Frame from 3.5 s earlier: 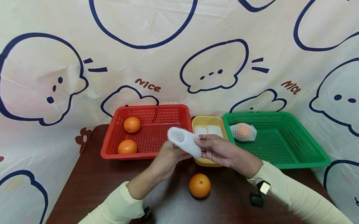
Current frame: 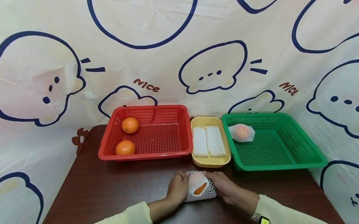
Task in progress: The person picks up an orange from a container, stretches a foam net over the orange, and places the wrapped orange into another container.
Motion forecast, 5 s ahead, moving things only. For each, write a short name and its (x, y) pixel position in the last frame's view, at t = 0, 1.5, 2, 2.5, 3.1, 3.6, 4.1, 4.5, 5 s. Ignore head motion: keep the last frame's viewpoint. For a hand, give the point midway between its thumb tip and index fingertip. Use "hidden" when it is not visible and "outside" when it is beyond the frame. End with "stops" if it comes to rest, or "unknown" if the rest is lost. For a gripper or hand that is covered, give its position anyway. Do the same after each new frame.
orange: (199, 185) (198, 178) (196, 173) (194, 166) (199, 160) (200, 160) (234, 142) (264, 122) (267, 132)
white foam net: (200, 186) (198, 178) (196, 174) (194, 168) (199, 162) (200, 162) (234, 143) (262, 122) (265, 132)
left hand: (184, 176) (187, 167) unknown
right hand: (201, 174) (199, 165) (200, 163) (191, 163) (196, 156) (197, 158) (231, 142) (260, 123) (263, 131)

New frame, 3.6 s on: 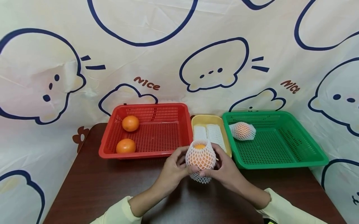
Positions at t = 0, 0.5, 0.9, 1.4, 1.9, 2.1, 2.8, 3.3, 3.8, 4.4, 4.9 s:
orange: (201, 158) (235, 140) (265, 120) (268, 131) stops
white foam net: (201, 161) (235, 141) (263, 120) (266, 131) (266, 131) (266, 131) (266, 131) (266, 131) (266, 130) (272, 131) (272, 131)
left hand: (193, 155) (209, 158) (242, 169) (249, 168) (248, 168) (248, 168) (248, 167) (249, 167) (248, 166) (155, 152) (114, 155)
right hand: (198, 156) (231, 140) (261, 121) (264, 129) unknown

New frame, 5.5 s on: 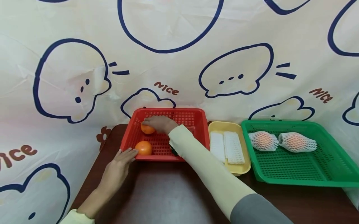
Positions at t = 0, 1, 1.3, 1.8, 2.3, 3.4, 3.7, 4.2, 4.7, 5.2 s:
orange: (148, 126) (158, 127) (158, 123) (163, 121) (180, 126) (213, 155) (218, 170) (217, 188) (213, 191) (213, 191)
left hand: (132, 155) (134, 154) (134, 147) (154, 120) (175, 124) (208, 155) (213, 171) (212, 188) (210, 190) (210, 191)
right hand: (145, 126) (153, 128) (152, 124) (158, 120) (176, 125) (210, 153) (214, 168) (212, 187) (209, 190) (220, 157)

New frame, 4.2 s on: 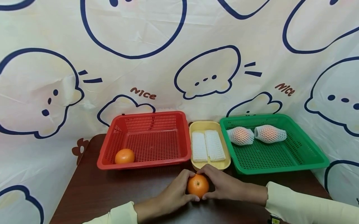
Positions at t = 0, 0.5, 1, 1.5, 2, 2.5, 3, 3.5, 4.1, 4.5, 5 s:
white foam net: (215, 145) (215, 145) (215, 145) (209, 148) (209, 148) (206, 138) (192, 149) (183, 158) (192, 155) (181, 159) (186, 153)
left hand: (194, 188) (193, 190) (193, 190) (192, 191) (193, 191) (195, 190) (188, 148) (181, 140) (187, 145) (183, 147) (190, 154)
right hand: (194, 186) (192, 189) (200, 156) (206, 139) (206, 136) (204, 128) (194, 139) (189, 140) (191, 151) (191, 146) (191, 146)

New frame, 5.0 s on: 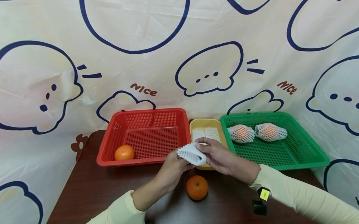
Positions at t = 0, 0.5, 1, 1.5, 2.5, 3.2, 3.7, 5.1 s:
orange: (197, 187) (197, 187) (197, 187) (197, 187) (197, 187) (198, 187) (197, 183) (201, 160)
white foam net: (192, 154) (196, 155) (195, 163) (198, 179) (198, 188) (197, 189) (197, 184) (200, 164)
left hand: (191, 152) (172, 140) (179, 146) (183, 169) (183, 178) (183, 178) (184, 173) (192, 155)
right hand: (192, 144) (198, 154) (197, 151) (197, 165) (201, 177) (200, 171) (198, 167) (198, 157)

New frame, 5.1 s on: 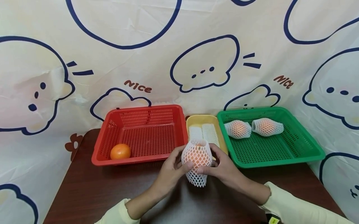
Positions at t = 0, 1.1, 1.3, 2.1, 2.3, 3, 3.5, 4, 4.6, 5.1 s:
orange: (197, 159) (240, 137) (245, 142) (248, 149) (248, 149) (248, 149) (246, 149) stops
white foam net: (197, 162) (239, 137) (244, 142) (246, 149) (246, 149) (246, 149) (243, 149) (244, 149) (243, 148) (253, 147)
left hand: (188, 153) (159, 148) (153, 152) (145, 155) (140, 156) (130, 159) (218, 164) (241, 168) (235, 167) (151, 153)
right hand: (194, 155) (235, 139) (241, 142) (244, 148) (244, 149) (242, 148) (240, 148) (239, 148) (239, 147) (200, 137)

